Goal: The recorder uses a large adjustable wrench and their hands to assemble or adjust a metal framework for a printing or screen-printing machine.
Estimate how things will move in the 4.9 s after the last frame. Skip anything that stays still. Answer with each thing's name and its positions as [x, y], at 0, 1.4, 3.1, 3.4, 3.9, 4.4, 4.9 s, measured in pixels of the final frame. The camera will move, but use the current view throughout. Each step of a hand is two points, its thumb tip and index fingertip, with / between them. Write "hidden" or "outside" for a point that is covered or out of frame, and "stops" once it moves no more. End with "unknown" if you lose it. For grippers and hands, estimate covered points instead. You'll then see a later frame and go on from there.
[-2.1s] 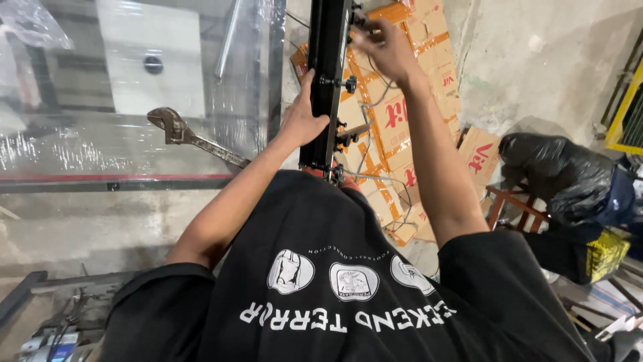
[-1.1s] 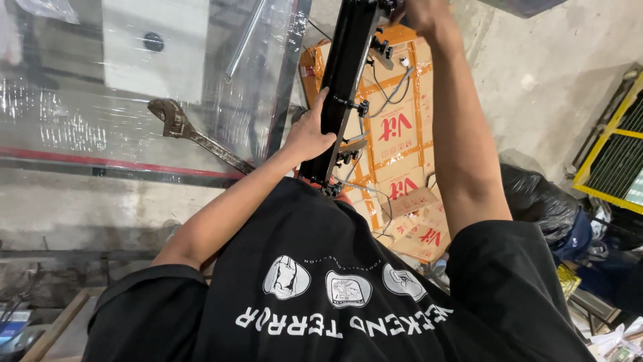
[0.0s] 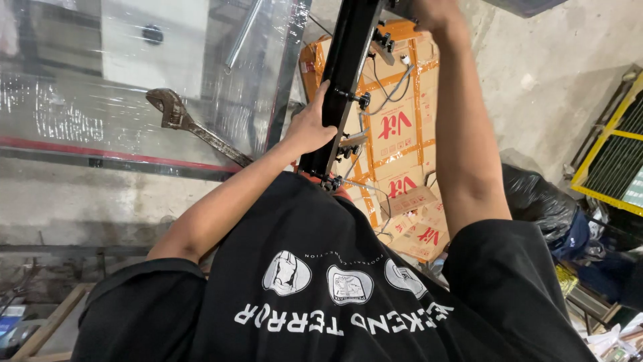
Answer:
black hinged metal clamp frame: [342, 88] [338, 81] [349, 76] [348, 81] [343, 87] [339, 92] [339, 92]
black star knob screw: [364, 101] [364, 101] [364, 101] [364, 101] [375, 87] stops
left hand: [332, 129]/[323, 78] [332, 128]/[323, 77] [333, 124]/[327, 75] [332, 122]/[328, 68] [334, 100]/[338, 71] [335, 73]/[335, 70] [326, 70]/[327, 65]
right hand: [393, 7]/[393, 3] [391, 4]/outside unknown

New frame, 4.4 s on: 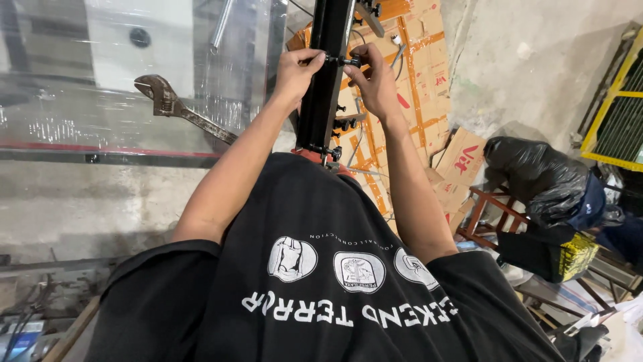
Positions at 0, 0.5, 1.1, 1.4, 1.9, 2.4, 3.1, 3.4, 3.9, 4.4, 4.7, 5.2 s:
black hinged metal clamp frame: [329, 62] [329, 62] [329, 62] [329, 62] [329, 62] [311, 74] [313, 68] [313, 80] [308, 85] [315, 73] [331, 64] [321, 73]
black star knob screw: [357, 62] [353, 55] [342, 79] stops
black star knob screw: [337, 154] [337, 154] [337, 136] [332, 136] [327, 165] stops
left hand: [324, 57]/[324, 54] [314, 53]/[316, 48] [305, 115]/[307, 116] [302, 112]/[303, 124] [304, 111]/[302, 123] [311, 106]/[300, 63] [316, 107]/[312, 56] [316, 103]/[307, 47] [320, 88]/[312, 27] [313, 83]/[296, 29] [314, 86]/[310, 64] [292, 87]/[297, 80]
right hand: [345, 66]/[355, 55] [350, 57]/[363, 38] [338, 124]/[345, 138] [335, 134]/[343, 116] [336, 123]/[347, 129] [354, 56]/[359, 66] [340, 78]/[368, 14] [374, 10]/[370, 9] [366, 8]/[369, 11] unknown

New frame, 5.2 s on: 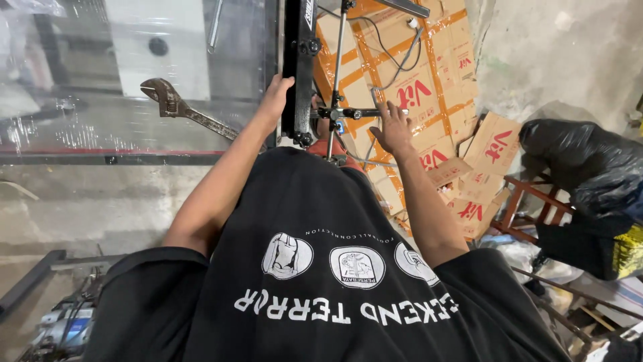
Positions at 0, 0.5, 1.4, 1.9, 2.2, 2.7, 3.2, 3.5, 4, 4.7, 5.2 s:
black hinged metal clamp frame: [305, 55] [304, 51] [299, 57] [296, 61] [295, 61] [295, 60] [294, 59] [294, 58] [292, 58] [297, 55] [285, 42]
left hand: [292, 80]/[299, 75] [295, 88]/[285, 78] [288, 107]/[272, 102] [287, 108]/[259, 63] [287, 108]/[261, 59] [287, 108]/[261, 58] [287, 109]/[260, 58] [289, 110]/[260, 56] [286, 109]/[259, 53] [291, 107]/[265, 57] [286, 99]/[280, 80]
right hand: [371, 129]/[380, 102] [377, 115]/[380, 108] [385, 120]/[388, 117] [382, 126]/[386, 121] [379, 128]/[382, 121] [378, 127]/[379, 118] [371, 125]/[378, 116] [366, 120]/[372, 114] [364, 119]/[370, 113] [369, 119]/[374, 111] [346, 110]/[374, 101]

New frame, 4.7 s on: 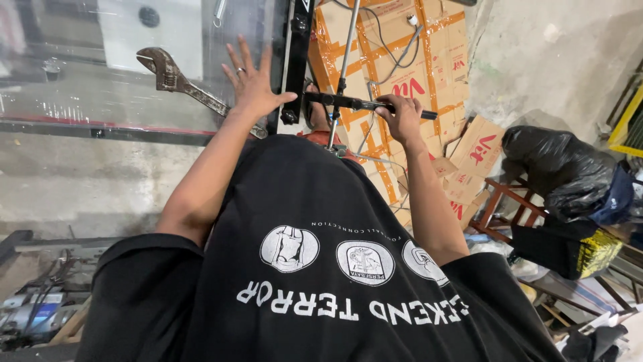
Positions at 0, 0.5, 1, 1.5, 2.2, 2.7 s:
black hinged metal clamp frame: [298, 40] [284, 26] [285, 14] [273, 7] outside outside
left hand: [293, 98]/[264, 43] [289, 89]/[281, 69] [292, 84]/[285, 67] [287, 72]/[278, 47] outside [188, 14]/[184, 21]
right hand: [375, 109]/[380, 100] [348, 98]/[377, 88] [337, 126]/[350, 123] [340, 155]/[340, 155] [360, 153]/[358, 154] [396, 138]/[394, 136]

